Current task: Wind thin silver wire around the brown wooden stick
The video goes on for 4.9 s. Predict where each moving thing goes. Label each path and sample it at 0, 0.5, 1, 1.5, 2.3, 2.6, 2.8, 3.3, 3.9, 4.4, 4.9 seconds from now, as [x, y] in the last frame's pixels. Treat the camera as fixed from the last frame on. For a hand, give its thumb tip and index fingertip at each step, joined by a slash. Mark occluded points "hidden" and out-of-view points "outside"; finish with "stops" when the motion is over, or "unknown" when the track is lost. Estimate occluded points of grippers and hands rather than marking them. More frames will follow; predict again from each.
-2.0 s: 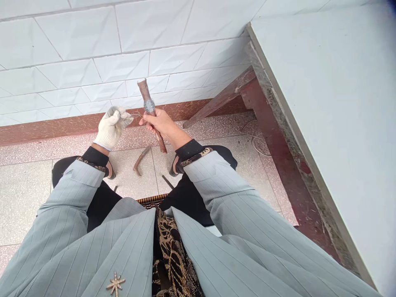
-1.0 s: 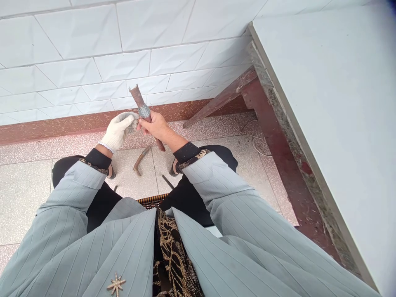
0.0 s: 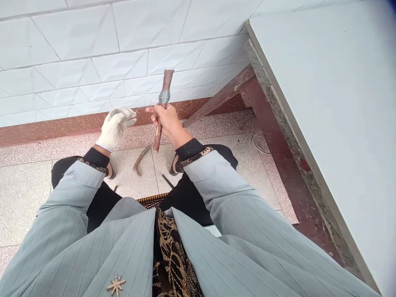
brown wooden stick wrapped with wire: [162, 110] [162, 103] [159, 104] [158, 104] [159, 107] [165, 103] [171, 102] [167, 103] [186, 111] [222, 108] [151, 141]
coil of thin silver wire: [121, 116] [122, 114] [131, 120] [130, 120] [120, 116] [131, 123] [132, 124] [132, 134] [115, 131] [89, 144] [103, 150]
left hand: [127, 111]/[125, 116] [133, 115]/[131, 110] [141, 124]/[139, 123] [140, 120]/[137, 121] [123, 118]/[128, 111] [133, 124]/[139, 120] [135, 128]/[143, 121] [138, 135]/[142, 137] [121, 130]/[124, 132] [95, 142]/[99, 142] unknown
right hand: [151, 104]/[155, 104] [147, 100]/[149, 101] [144, 101]/[145, 102] [144, 102]/[147, 102] [144, 115]/[150, 113] [149, 102]/[156, 104] [157, 93]/[165, 99] [156, 98]/[161, 101] [179, 106]/[183, 104] [207, 107]/[213, 105] [142, 145]/[141, 145]

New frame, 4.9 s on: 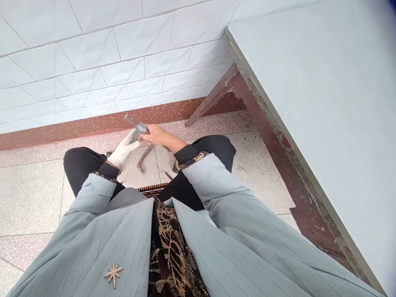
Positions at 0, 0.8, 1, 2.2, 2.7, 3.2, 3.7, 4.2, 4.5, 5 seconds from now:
brown wooden stick wrapped with wire: [148, 133] [156, 128] [155, 131] [160, 123] [160, 133] [159, 139] [158, 137] [161, 134] [157, 127] [156, 152]
coil of thin silver wire: [109, 143] [129, 151] [131, 153] [135, 149] [136, 150] [135, 148] [140, 152] [134, 144] [136, 146] [137, 150]
right hand: [142, 137]/[140, 135] [150, 130]/[153, 132] [150, 134]/[151, 134] [150, 122]/[155, 125] [154, 135]/[155, 137] [152, 148]/[155, 148] [152, 140]/[154, 141] [150, 141]/[157, 142] [150, 129]/[156, 132] [154, 158]/[158, 157]

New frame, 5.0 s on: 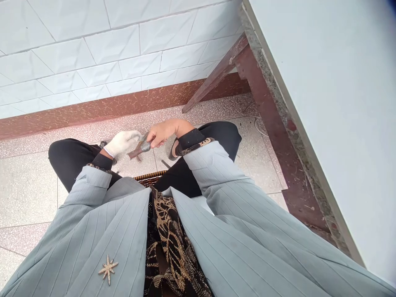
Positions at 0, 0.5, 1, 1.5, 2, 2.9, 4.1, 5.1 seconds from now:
brown wooden stick wrapped with wire: [154, 139] [154, 109] [154, 141] [156, 113] [157, 140] [162, 133] [153, 137] [155, 121]
left hand: [139, 138]/[140, 139] [139, 134]/[139, 137] [136, 137]/[138, 139] [135, 136]/[136, 139] [135, 139]/[137, 141] [138, 143]/[140, 146] [131, 134]/[133, 136] [133, 135]/[133, 137]
right hand: [151, 146]/[156, 145] [146, 110]/[152, 114] [152, 149]/[157, 148] [150, 115]/[154, 119] [151, 149]/[156, 150] [154, 142]/[157, 144] [148, 146]/[154, 145] [143, 126]/[150, 128]

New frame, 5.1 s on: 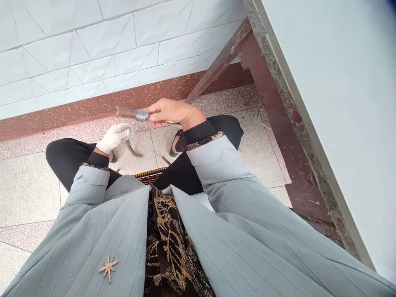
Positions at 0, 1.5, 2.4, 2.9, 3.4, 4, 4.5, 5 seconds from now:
brown wooden stick wrapped with wire: [153, 118] [160, 130] [164, 130] [155, 106] [160, 134] [155, 106] [154, 135] [157, 105]
coil of thin silver wire: [125, 132] [131, 139] [132, 136] [130, 132] [130, 137] [131, 134] [129, 133] [128, 133]
left hand: [131, 133]/[132, 135] [137, 141]/[138, 144] [136, 139]/[138, 141] [135, 135]/[135, 137] [135, 139]/[137, 141] [138, 137]/[138, 139] [135, 135]/[136, 136] [134, 135]/[134, 137]
right hand: [141, 123]/[148, 125] [154, 140]/[158, 141] [157, 141]/[161, 142] [148, 108]/[152, 112] [152, 143]/[156, 145] [146, 110]/[150, 114] [149, 143]/[153, 144] [148, 108]/[151, 112]

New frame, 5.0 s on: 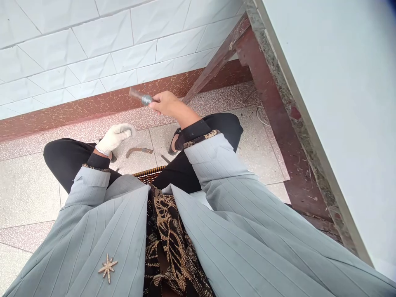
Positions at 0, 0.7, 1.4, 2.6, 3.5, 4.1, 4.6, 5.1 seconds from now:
brown wooden stick wrapped with wire: [155, 103] [152, 101] [154, 135] [153, 131] [153, 133] [158, 114] [153, 130] [161, 125]
coil of thin silver wire: [127, 132] [128, 132] [126, 131] [127, 132] [128, 132] [125, 133] [130, 134] [133, 140]
left hand: [132, 134]/[133, 136] [135, 133]/[135, 136] [133, 132]/[133, 133] [134, 132]/[133, 134] [133, 133]/[133, 134] [133, 133]/[131, 138] [136, 134]/[135, 136] [140, 142]/[139, 145]
right hand: [147, 107]/[150, 111] [141, 100]/[149, 106] [147, 142]/[154, 141] [146, 140]/[153, 138] [146, 141]/[152, 141] [150, 119]/[152, 121] [149, 139]/[151, 140] [150, 132]/[154, 133]

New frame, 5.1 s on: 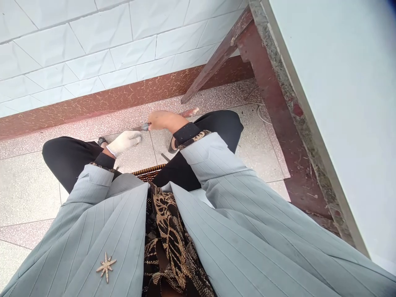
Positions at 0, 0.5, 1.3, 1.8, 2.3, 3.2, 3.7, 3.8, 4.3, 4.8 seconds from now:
brown wooden stick wrapped with wire: [161, 123] [155, 105] [160, 131] [153, 106] [157, 113] [163, 122] [149, 105] [156, 94] [159, 121] [149, 120]
coil of thin silver wire: [133, 138] [131, 133] [130, 133] [133, 134] [133, 136] [131, 134] [131, 129] [131, 132] [126, 135] [127, 134]
left hand: [139, 140]/[139, 143] [139, 131]/[137, 136] [137, 134]/[135, 137] [141, 135]/[139, 138] [139, 138]/[138, 140] [136, 135]/[136, 138] [138, 129]/[138, 132] [139, 133]/[138, 136] [135, 139]/[133, 141] [136, 130]/[134, 134]
right hand: [150, 130]/[153, 130] [144, 111]/[153, 115] [152, 143]/[159, 141] [145, 109]/[150, 113] unknown

